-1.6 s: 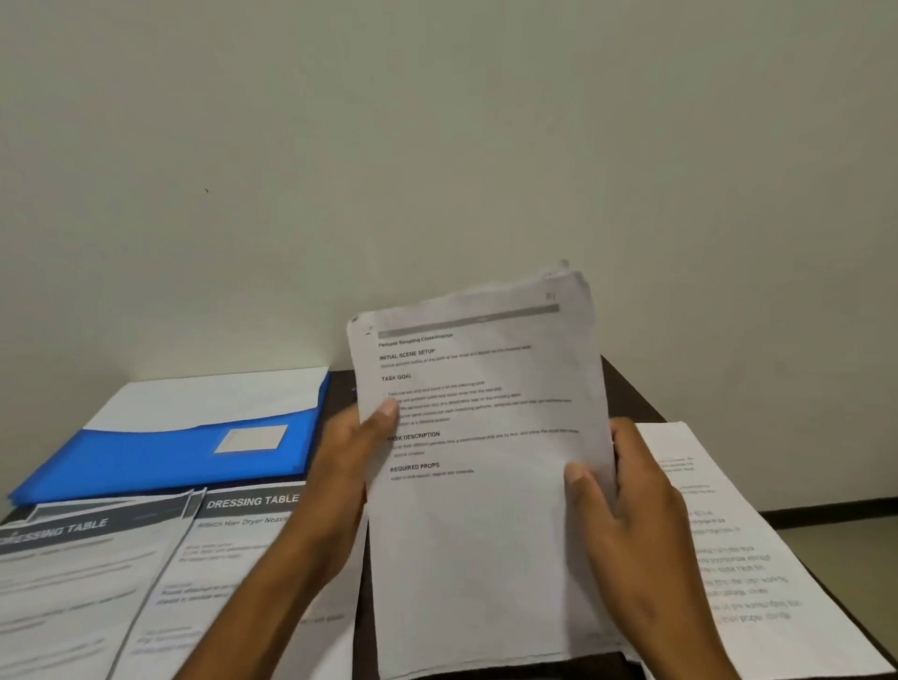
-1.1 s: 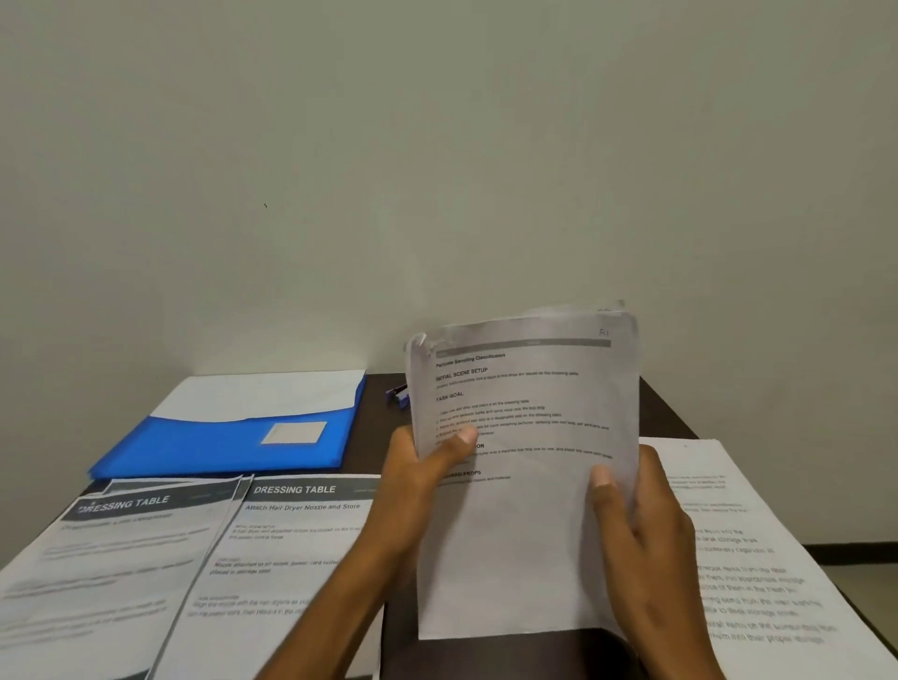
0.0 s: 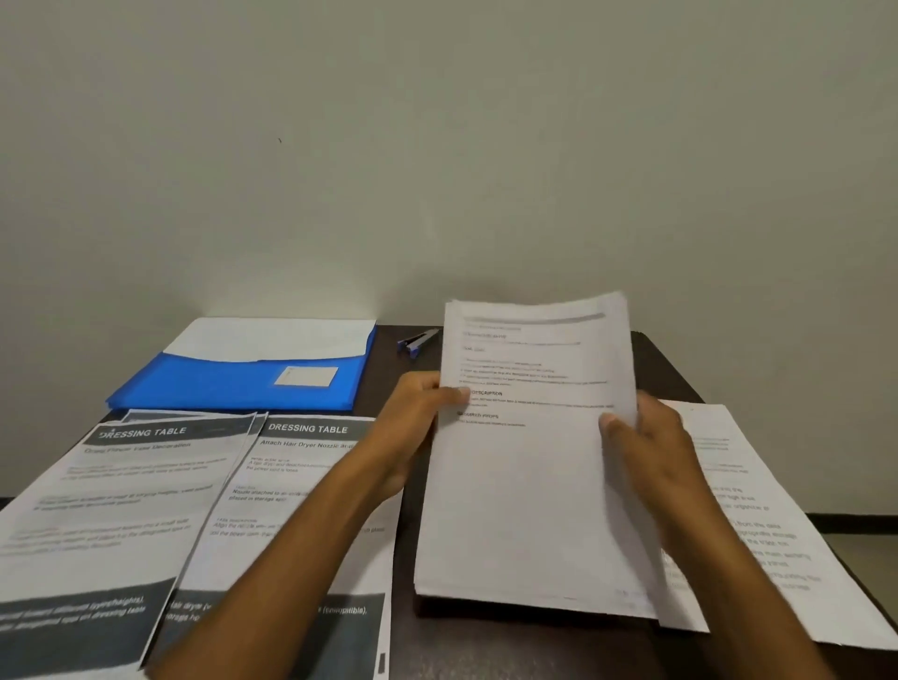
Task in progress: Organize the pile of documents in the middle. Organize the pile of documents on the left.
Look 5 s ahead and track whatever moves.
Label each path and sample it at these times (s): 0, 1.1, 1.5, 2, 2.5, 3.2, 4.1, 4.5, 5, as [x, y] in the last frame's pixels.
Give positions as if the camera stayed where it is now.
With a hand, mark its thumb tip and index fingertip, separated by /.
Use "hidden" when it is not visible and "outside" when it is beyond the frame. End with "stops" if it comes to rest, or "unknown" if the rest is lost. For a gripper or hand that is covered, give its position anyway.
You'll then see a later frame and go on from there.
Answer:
stack of white text documents: [536, 451] [510, 508] [483, 492] stops
stack of mixed printouts with dark banners and blinkit page: [281, 512] [281, 512] [281, 512] [268, 547] [268, 545] [445, 389] [458, 401] [422, 432] [359, 504]
left hand: [464, 397]/[475, 388] [445, 450]/[444, 457] [310, 487]/[298, 446] [191, 555]/[184, 503] [186, 549]/[185, 512] [357, 370]/[371, 356] [380, 404]/[379, 378] [333, 370]/[355, 373] [293, 424]/[307, 386]
right hand: [611, 413]/[600, 402] [577, 476]/[594, 447] [420, 502]/[428, 469] [341, 509]/[385, 476] [354, 492]/[370, 490] [532, 392]/[533, 366] [535, 421]/[551, 398] [518, 413]/[509, 403] [437, 486]/[420, 477]

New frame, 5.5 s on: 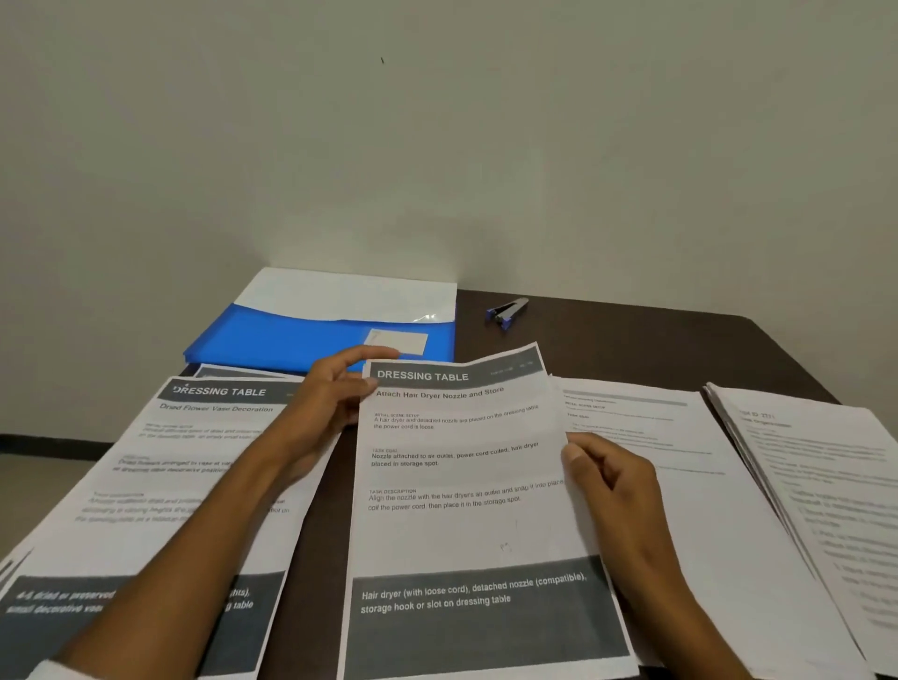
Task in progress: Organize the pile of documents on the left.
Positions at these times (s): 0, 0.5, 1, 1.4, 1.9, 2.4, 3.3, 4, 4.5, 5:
stack of mixed printouts with dark banners and blinkit page: [474, 498] [471, 495] [464, 420] [462, 413] [468, 403] [441, 390] [459, 400] [467, 393] [445, 373] [440, 361]
left hand: [372, 384]/[395, 360] [371, 367]/[382, 336] [385, 380]/[394, 315] [380, 366]/[381, 310] [375, 366]/[379, 311] [367, 362]/[372, 304] [377, 363]/[396, 339] [380, 357]/[372, 301] [370, 361]/[361, 298] [362, 357]/[342, 295]
right hand: [571, 445]/[550, 455] [559, 458]/[558, 438] [553, 393]/[543, 389] [541, 401]/[545, 390] [562, 389]/[555, 389] [736, 395]/[734, 385] [557, 385]/[530, 388] [559, 391]/[558, 375] [684, 374]/[679, 381] [627, 377]/[608, 366]

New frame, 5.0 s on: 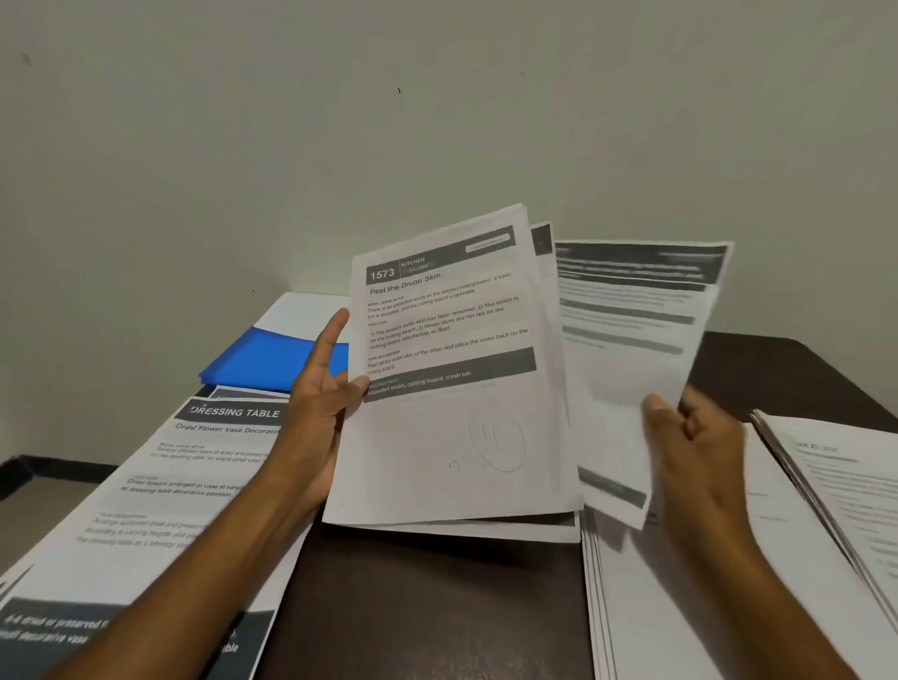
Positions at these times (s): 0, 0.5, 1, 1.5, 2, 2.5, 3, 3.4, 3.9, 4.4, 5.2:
stack of mixed printouts with dark banners and blinkit page: [449, 381] [459, 404] [495, 385] [495, 393] [446, 378] [453, 361] [465, 374] [474, 381] [484, 389] [466, 401] [443, 396]
left hand: [369, 378]/[350, 314] [383, 391]/[389, 359] [396, 383]/[402, 348] [400, 390]/[400, 337] [379, 380]/[401, 365] [372, 374]/[392, 355] [380, 380]/[402, 361] [389, 380]/[406, 360] [395, 379]/[374, 310] [384, 382]/[387, 321] [382, 379]/[391, 361]
right hand: [657, 401]/[635, 389] [586, 406]/[558, 413] [570, 418]/[577, 385] [575, 417]/[575, 397] [642, 398]/[633, 379] [671, 402]/[661, 385] [593, 401]/[569, 382] [554, 414]/[554, 403] [592, 405]/[580, 389] [679, 400]/[668, 381] [556, 414]/[521, 425]

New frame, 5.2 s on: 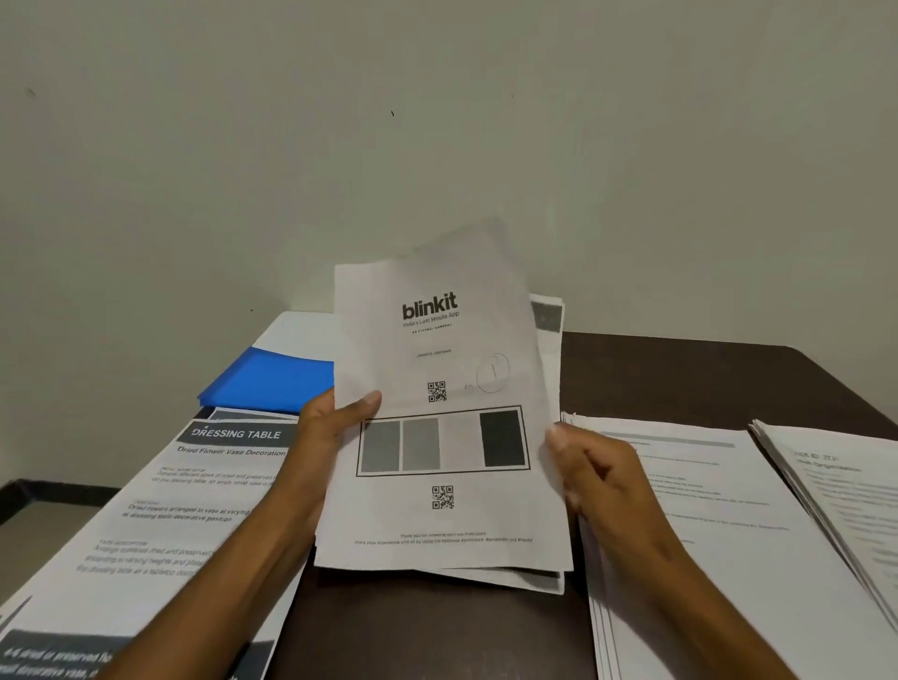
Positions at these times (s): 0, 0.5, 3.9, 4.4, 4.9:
stack of mixed printouts with dark banners and blinkit page: [442, 414] [451, 421] [461, 454] [471, 452] [464, 458]
right hand: [554, 431]/[520, 442] [571, 415]/[560, 417] [583, 421]/[569, 397] [614, 427]/[611, 415] [597, 449]/[601, 436]

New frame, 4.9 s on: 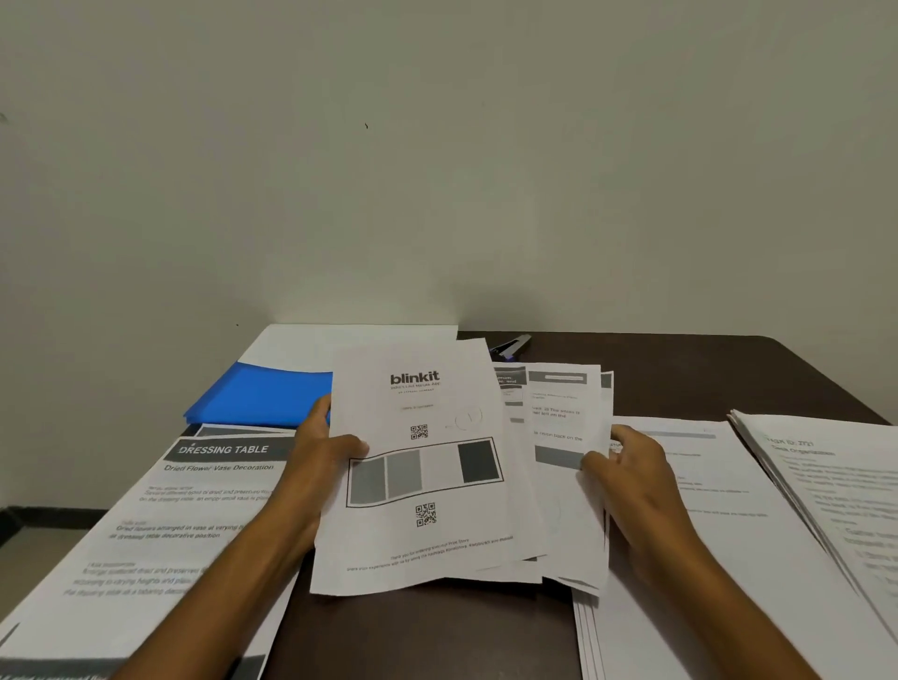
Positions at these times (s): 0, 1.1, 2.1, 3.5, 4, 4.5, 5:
stack of mixed printouts with dark banners and blinkit page: [449, 463] [445, 455] [411, 431] [403, 446] [399, 457] [432, 465] [442, 461]
left hand: [376, 450]/[366, 406] [365, 428]/[371, 397] [334, 411]/[339, 380] [341, 430]/[355, 406] [326, 436]/[337, 409] [354, 431]/[365, 417] [379, 424]/[389, 404]
right hand: [579, 447]/[582, 433] [577, 416]/[563, 397] [715, 385]/[709, 349] [617, 446]/[596, 443] [661, 434]/[648, 410] [579, 423]/[570, 403] [546, 422]/[524, 439]

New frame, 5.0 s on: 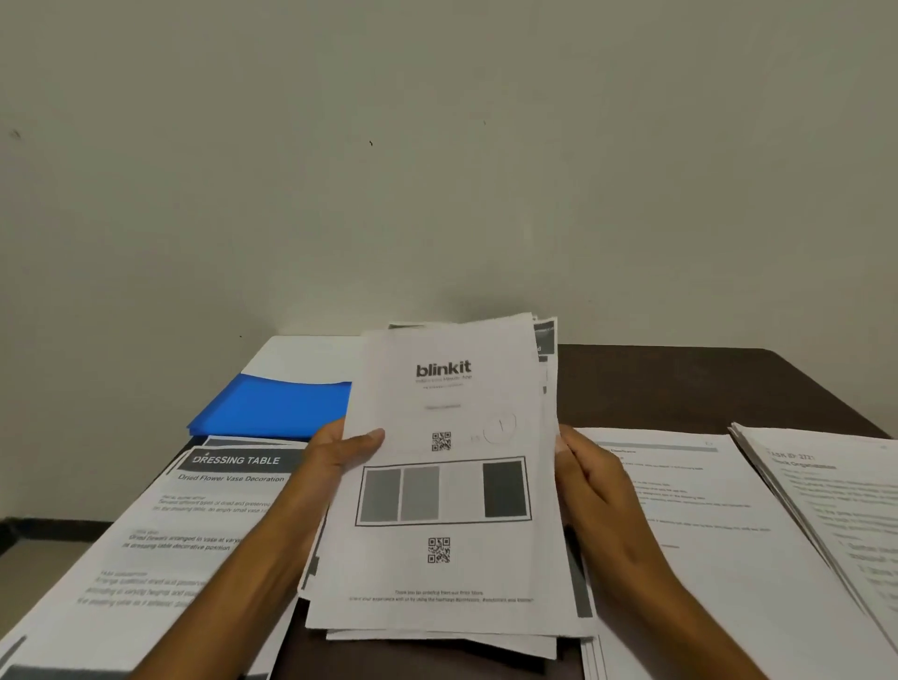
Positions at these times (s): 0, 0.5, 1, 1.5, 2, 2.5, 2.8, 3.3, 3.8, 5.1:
stack of mixed printouts with dark banners and blinkit page: [446, 474] [437, 434] [452, 394] [437, 400] [452, 400] [461, 408] [446, 510] [449, 586] [451, 602] [442, 614]
left hand: [383, 436]/[393, 416] [367, 407]/[380, 381] [365, 374]/[373, 349] [389, 415]/[363, 395] [408, 438]/[384, 406] [411, 487]/[397, 456] [390, 548]/[400, 490] [340, 552]/[353, 524] [321, 550]/[355, 538] [310, 558]/[325, 552]
right hand: [550, 436]/[527, 452] [525, 446]/[544, 392] [599, 379]/[575, 352] [525, 431]/[530, 412] [540, 462]/[545, 438] [542, 472]/[554, 441] [537, 516]/[529, 501] [545, 584]/[558, 534] [562, 579]/[571, 534] [575, 606]/[567, 580]

